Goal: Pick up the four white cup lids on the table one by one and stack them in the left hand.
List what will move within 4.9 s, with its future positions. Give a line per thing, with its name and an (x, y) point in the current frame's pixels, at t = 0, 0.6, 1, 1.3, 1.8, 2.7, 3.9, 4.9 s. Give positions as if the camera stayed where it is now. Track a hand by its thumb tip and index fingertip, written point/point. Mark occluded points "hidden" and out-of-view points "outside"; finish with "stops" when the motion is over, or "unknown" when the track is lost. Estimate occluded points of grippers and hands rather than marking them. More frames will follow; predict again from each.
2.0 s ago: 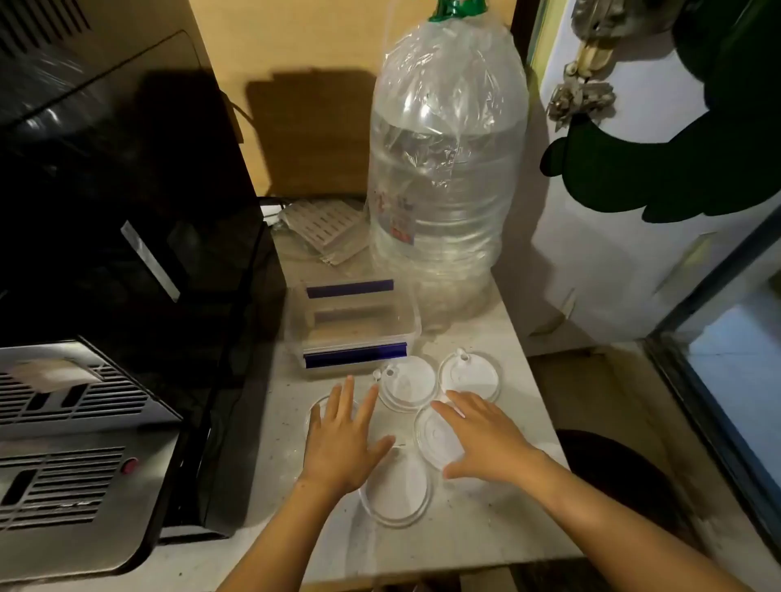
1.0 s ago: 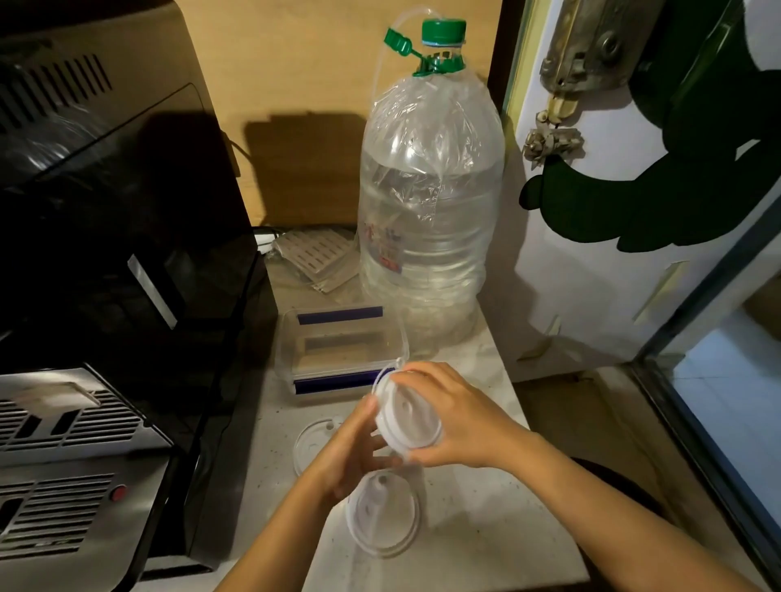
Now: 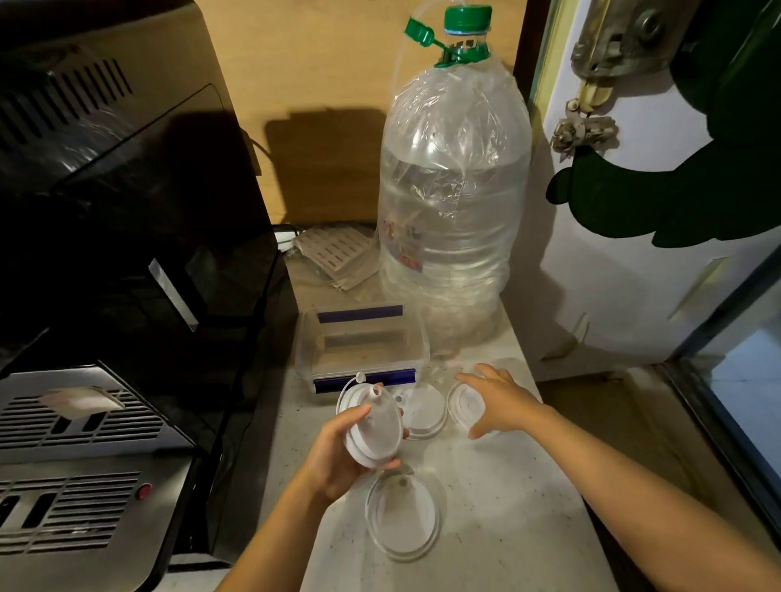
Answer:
white cup lid: (470, 405) (474, 394) (421, 373) (393, 400) (388, 405) (342, 420) (390, 382) hidden
white cup lid: (420, 409) (420, 409) (420, 409) (420, 409) (412, 411) (404, 414) (411, 372) (384, 370)
left hand: (379, 419)/(406, 408) (374, 420)/(401, 403) (384, 391)/(412, 381) (377, 383)/(412, 371) (388, 398)/(413, 380) (343, 410)/(362, 386) (410, 388)/(411, 358) (409, 390)/(396, 340)
right hand: (466, 433)/(455, 368) (473, 416)/(466, 363) (413, 408)/(406, 331) (387, 429)/(374, 351) (375, 440)/(365, 357) (403, 437)/(415, 376) (401, 372)/(421, 336) (376, 374)/(393, 338)

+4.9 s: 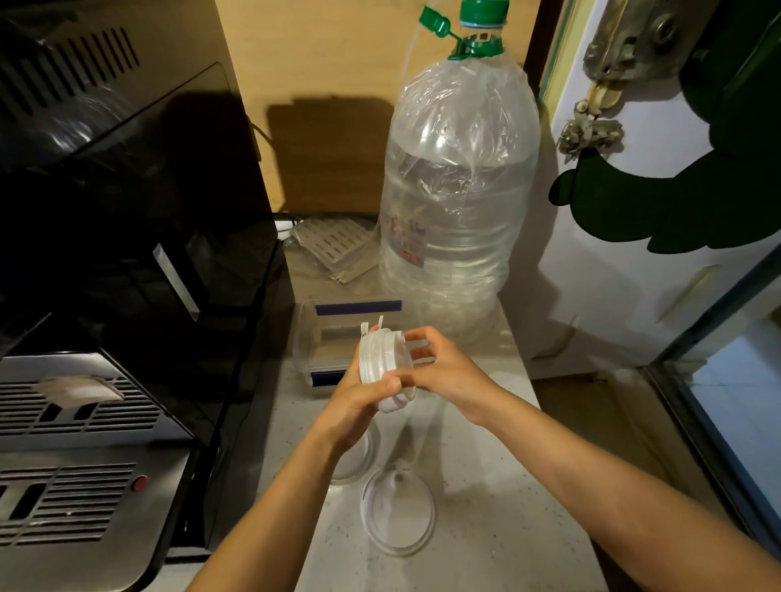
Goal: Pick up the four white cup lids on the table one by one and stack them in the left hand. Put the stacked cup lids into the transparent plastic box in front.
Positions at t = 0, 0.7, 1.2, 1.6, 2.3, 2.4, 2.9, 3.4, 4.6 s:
white cup lid: (394, 369) (342, 386) (305, 434) (293, 439) hidden hidden hidden hidden hidden
white cup lid: (353, 453) (353, 453) (338, 447) (329, 444) (369, 388) (368, 387) (360, 391) (355, 413) (342, 486)
white cup lid: (398, 510) (398, 510) (398, 510) (398, 510) (398, 510) (398, 510) (398, 510) (398, 510) (396, 492)
left hand: (414, 388)/(398, 336) (343, 380)/(351, 363) (291, 404)/(317, 399) (276, 405)/(316, 404) (325, 370)/(356, 369) (339, 362)/(370, 358) (353, 359)/(374, 359) (346, 397)/(369, 388) (335, 442)/(340, 428)
right hand: (379, 371)/(395, 335) (363, 424)/(374, 362) (306, 480)/(330, 416) (317, 470)/(334, 413) (356, 428)/(363, 340) (353, 430)/(356, 339) (354, 429)/(349, 343) (353, 452)/(347, 365) (391, 527)/(398, 446)

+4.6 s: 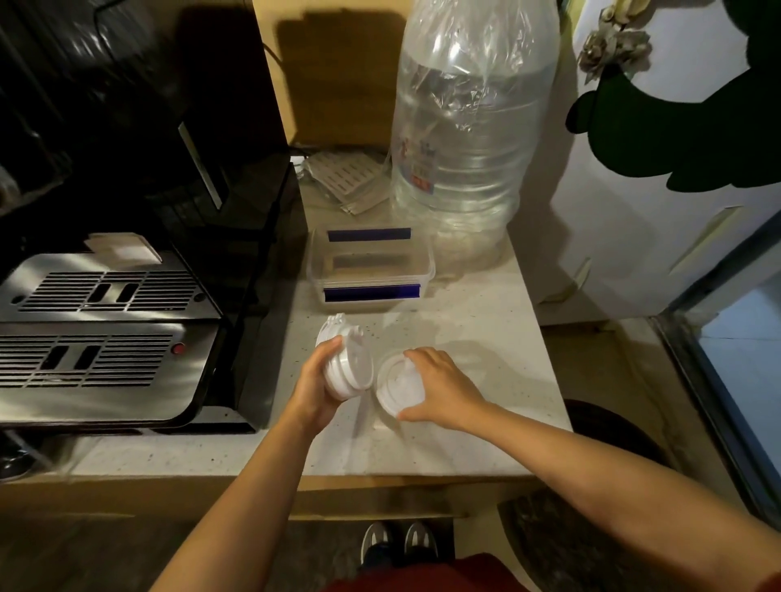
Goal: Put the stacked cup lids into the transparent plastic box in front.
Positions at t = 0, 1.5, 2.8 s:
white cup lid: (400, 385) (403, 170) (377, 225)
left hand: (346, 335)/(350, 329) (392, 175)/(422, 173) (374, 244)/(358, 231)
right hand: (395, 412)/(403, 349) (399, 247)/(397, 156) (376, 265)/(378, 216)

